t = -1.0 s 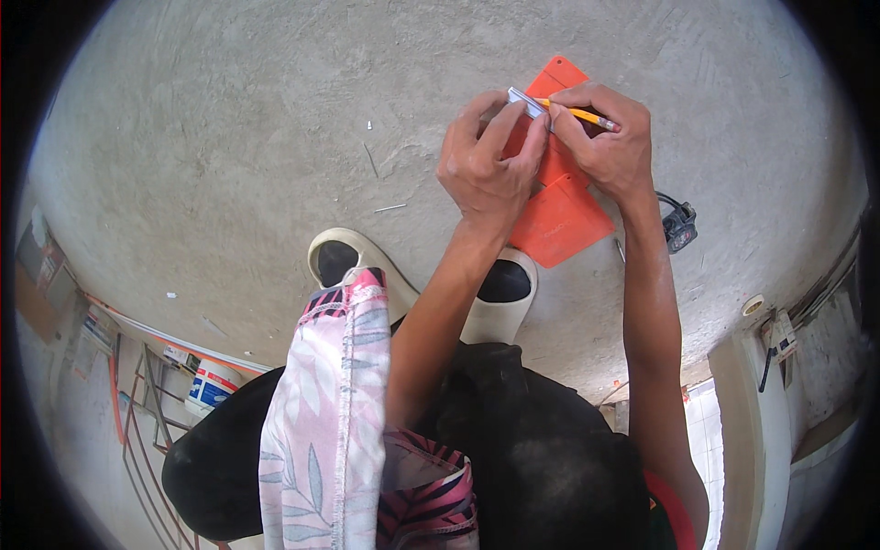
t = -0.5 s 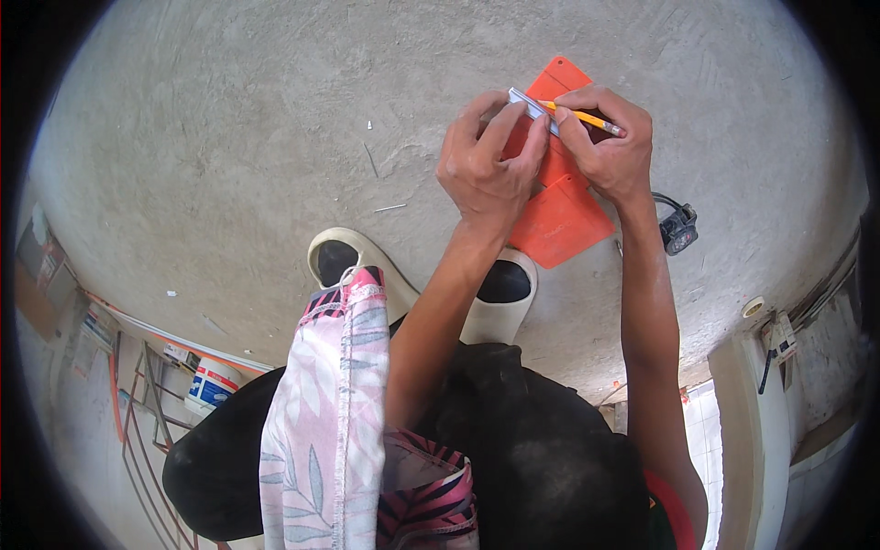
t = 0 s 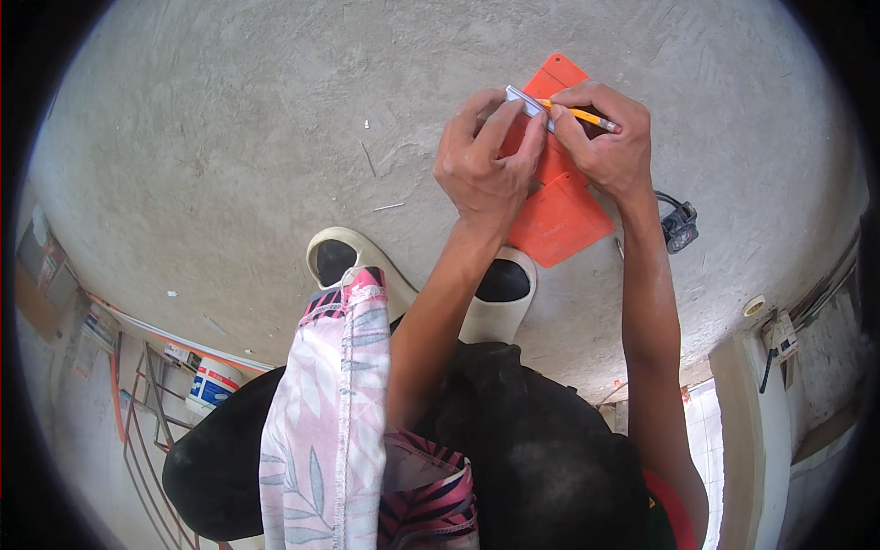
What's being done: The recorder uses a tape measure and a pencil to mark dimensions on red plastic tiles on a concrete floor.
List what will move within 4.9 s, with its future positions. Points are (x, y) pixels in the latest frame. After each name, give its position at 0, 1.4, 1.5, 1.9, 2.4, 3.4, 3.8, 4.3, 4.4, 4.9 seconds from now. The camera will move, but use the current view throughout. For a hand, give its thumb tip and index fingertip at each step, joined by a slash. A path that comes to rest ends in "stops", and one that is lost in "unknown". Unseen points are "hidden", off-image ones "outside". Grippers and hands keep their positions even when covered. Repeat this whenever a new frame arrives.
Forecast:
yellow pencil: (579, 114) (588, 126) (585, 127) (575, 125) (576, 125) (632, 144) (601, 181) (548, 192) (581, 170) (580, 133)
silver metal strip: (539, 110) (553, 125) (552, 124) (535, 114) (535, 113) (583, 149) (545, 159) (483, 116) (515, 75) (475, 168)
left hand: (535, 122)/(519, 108) (539, 124)/(519, 109) (538, 124)/(519, 108) (530, 126)/(514, 111) (533, 125)/(515, 110) (537, 126)/(515, 101) (462, 105)/(449, 77) (506, 79)/(495, 64) (511, 85)/(501, 73) (515, 97)/(504, 78)
right hand: (558, 110)/(556, 102) (568, 117)/(570, 108) (564, 117)/(568, 110) (554, 117)/(555, 110) (554, 119)/(556, 114) (589, 130)/(607, 109) (548, 188)/(576, 163) (518, 180)/(532, 162) (556, 157)/(567, 138) (561, 116)/(571, 105)

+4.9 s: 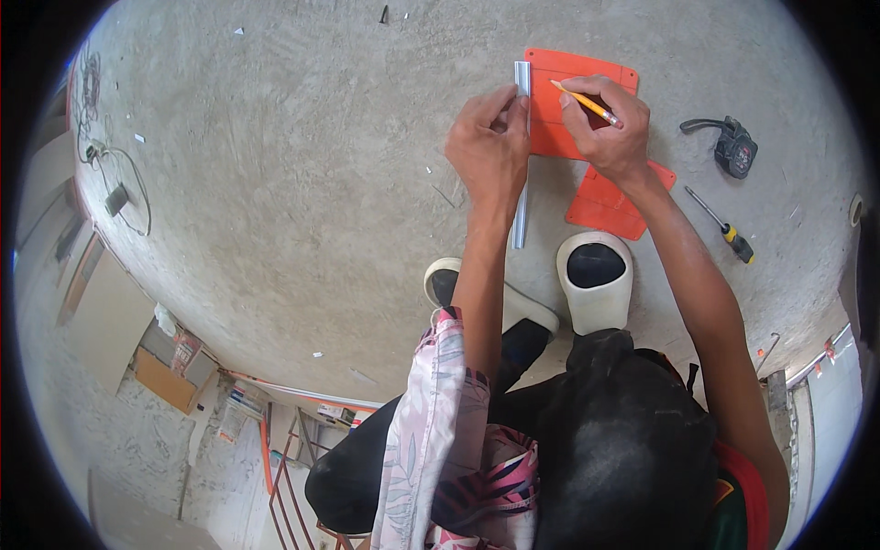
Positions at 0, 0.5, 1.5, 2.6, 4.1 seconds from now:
silver metal strip: (525, 172) (525, 165) (530, 160) (529, 160) (714, 171)
left hand: (525, 101)/(509, 90) (525, 104)/(515, 92) (524, 101)/(515, 96) (526, 102)/(514, 96) (618, 189)/(566, 149)
right hand: (565, 97)/(565, 84) (562, 97)/(569, 91) (554, 102)/(560, 99) (553, 103)/(556, 101) (703, 190)/(709, 189)

